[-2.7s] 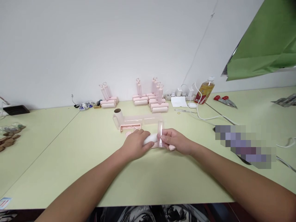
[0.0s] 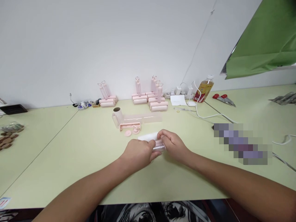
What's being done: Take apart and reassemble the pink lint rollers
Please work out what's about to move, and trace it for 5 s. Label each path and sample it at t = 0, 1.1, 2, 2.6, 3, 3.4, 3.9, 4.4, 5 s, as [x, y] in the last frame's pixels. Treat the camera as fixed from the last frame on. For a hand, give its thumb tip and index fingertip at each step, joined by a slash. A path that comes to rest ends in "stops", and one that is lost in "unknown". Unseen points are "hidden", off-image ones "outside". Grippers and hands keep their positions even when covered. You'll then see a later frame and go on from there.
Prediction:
pink lint roller head with white roll: [149, 138] [149, 139] [140, 126] [141, 127] [141, 128] [143, 128] [145, 130] [156, 113] [150, 119]
clear pink roller handle: [158, 147] [159, 131] [154, 135] [152, 137] [154, 140] [156, 142] [158, 143] [160, 136] [151, 140]
pink heart-loop handle cap: hidden [166, 148] hidden hidden hidden hidden [176, 160] [164, 152] [152, 158]
left hand: [159, 153]/[150, 148] [153, 146]/[149, 139] [141, 125]/[141, 123] [142, 127]/[142, 124] [143, 129]/[141, 122] [146, 132]/[144, 123] [147, 133]/[145, 126] [148, 130]/[149, 127] [154, 136]/[153, 133]
right hand: [161, 137]/[160, 142] [163, 141]/[159, 137] [155, 147]/[159, 143] [155, 142]/[154, 143] [155, 140]/[152, 143] [155, 140]/[156, 149] [154, 139]/[151, 146] [159, 130]/[154, 133] [160, 125]/[157, 118]

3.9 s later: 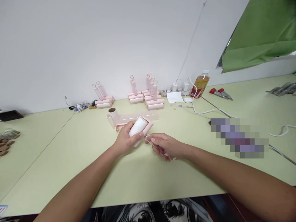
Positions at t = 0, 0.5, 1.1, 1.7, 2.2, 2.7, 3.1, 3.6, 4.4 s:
pink lint roller head with white roll: [141, 129] [151, 112] [146, 118] [136, 113] [152, 125] [153, 127] [153, 127] [152, 127] [155, 122]
clear pink roller handle: [154, 142] [156, 135] [147, 140] [139, 135] [142, 145] [141, 146] [141, 146] [142, 146] [146, 123]
pink heart-loop handle cap: [172, 158] [160, 150] [148, 158] [140, 151] [135, 159] [133, 159] [134, 159] [134, 159] [142, 124]
translucent roller cover: [152, 115] hidden hidden [157, 116] [157, 112] [157, 115] [156, 117] [153, 123] [155, 119]
left hand: [143, 132]/[141, 125] [143, 130]/[145, 127] [150, 135]/[149, 132] [140, 127]/[140, 126] [148, 138]/[149, 136] [149, 139]/[149, 140] [150, 139]/[147, 142] [150, 139]/[147, 142] [148, 131]/[146, 119]
right hand: [150, 138]/[148, 145] [155, 129]/[149, 132] [156, 123]/[153, 117] [157, 121]/[156, 113] [164, 113]/[160, 110] [162, 116]/[157, 113] [160, 118]/[156, 115] [156, 124]/[151, 119] [162, 115]/[155, 119]

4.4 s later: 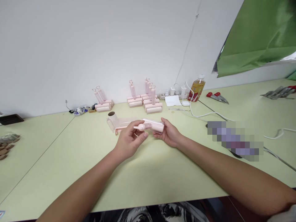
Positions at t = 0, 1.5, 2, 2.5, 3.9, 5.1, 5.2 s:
pink lint roller head with white roll: [153, 126] [101, 110] hidden hidden [99, 112] stops
clear pink roller handle: [144, 126] [96, 100] hidden hidden [97, 100] stops
pink heart-loop handle cap: [140, 128] [92, 93] hidden hidden [93, 93] stops
white lint roll: [114, 119] [114, 119] [114, 119] [114, 119] [113, 117] [154, 127] [154, 127]
pink heart-loop handle cap: hidden [131, 132] [131, 132] [131, 132] [131, 132] [120, 127] [118, 127]
left hand: [146, 134]/[144, 123] [96, 98]/[95, 98] unknown
right hand: [160, 119]/[154, 123] [154, 124]/[150, 127] [153, 125]/[149, 128] [153, 126]/[149, 129] [150, 130]/[148, 131] [156, 123]/[155, 130] [156, 123]/[155, 130]

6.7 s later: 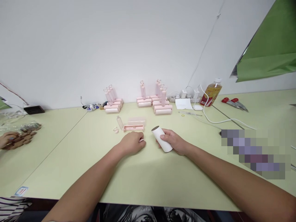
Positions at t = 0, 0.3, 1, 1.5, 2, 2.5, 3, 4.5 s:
white lint roll: [162, 139] [160, 142] [155, 145] [156, 145] [156, 144] [157, 145] [162, 144] [157, 138]
round pink end cap: [141, 139] [140, 134] [145, 142] [148, 143] [149, 140] [149, 138] hidden hidden
round pink end cap: [131, 135] [131, 135] [131, 135] [131, 135] [131, 135] [131, 135] [131, 135] [139, 138]
left hand: [143, 142]/[140, 144] [144, 135]/[138, 137] [157, 150]/[149, 139] [159, 149]/[154, 138] [159, 148]/[158, 137] [156, 145]/[151, 124] [157, 145]/[156, 134] [141, 139]/[137, 141]
right hand: [158, 136]/[157, 138] [157, 142]/[156, 142] [154, 153]/[150, 148] [155, 153]/[149, 148] [155, 152]/[150, 147] [154, 147]/[150, 143] [155, 141]/[154, 138] [161, 128]/[166, 132]

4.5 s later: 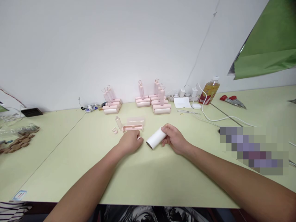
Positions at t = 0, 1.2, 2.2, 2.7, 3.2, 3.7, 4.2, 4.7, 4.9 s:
white lint roll: [156, 138] [152, 133] [151, 136] [155, 130] [157, 136] [159, 137] stops
pink roller frame: [133, 128] [133, 128] [133, 128] [133, 128] [133, 128] [133, 128] [133, 129] [137, 135] [138, 133]
left hand: [140, 139]/[137, 141] [149, 136]/[144, 130] [151, 138]/[148, 130] [144, 129]/[139, 120] [148, 133]/[149, 130] [145, 130]/[145, 128] [142, 134]/[143, 128] [142, 138]/[140, 140] [139, 134]/[140, 136]
right hand: [160, 128]/[165, 132] [160, 129]/[162, 132] [158, 132]/[159, 132] [161, 127]/[162, 129] [161, 146]/[152, 127] [164, 140]/[152, 130] [163, 135]/[153, 128] stops

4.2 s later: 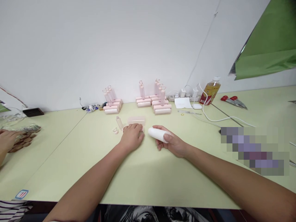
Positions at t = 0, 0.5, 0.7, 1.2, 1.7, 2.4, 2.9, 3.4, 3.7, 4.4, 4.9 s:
white lint roll: [160, 135] [159, 135] [159, 135] [158, 138] [156, 146] [157, 145] [156, 145] [159, 143] [161, 139] [159, 137] [158, 135]
pink roller frame: [133, 129] [138, 135] [139, 133] [139, 138] [144, 143] [146, 145] [147, 142] [151, 134] [152, 136] [152, 137] [152, 135]
left hand: [142, 134]/[143, 129] [142, 138]/[141, 140] [140, 135]/[140, 136] [143, 128]/[144, 126] [150, 127]/[151, 127] [152, 128]/[154, 131] [151, 127]/[151, 127] [155, 133]/[152, 126] [159, 141]/[157, 134] [157, 142]/[153, 138] [155, 142]/[151, 137]
right hand: [163, 135]/[154, 129] [164, 134]/[153, 129] [164, 133]/[153, 129] [167, 124]/[149, 136] [164, 127]/[152, 154] [164, 126]/[146, 145] [163, 126]/[146, 143] [162, 129]/[147, 137] [159, 140]/[152, 137] [153, 146]/[155, 134] [154, 144]/[156, 132]

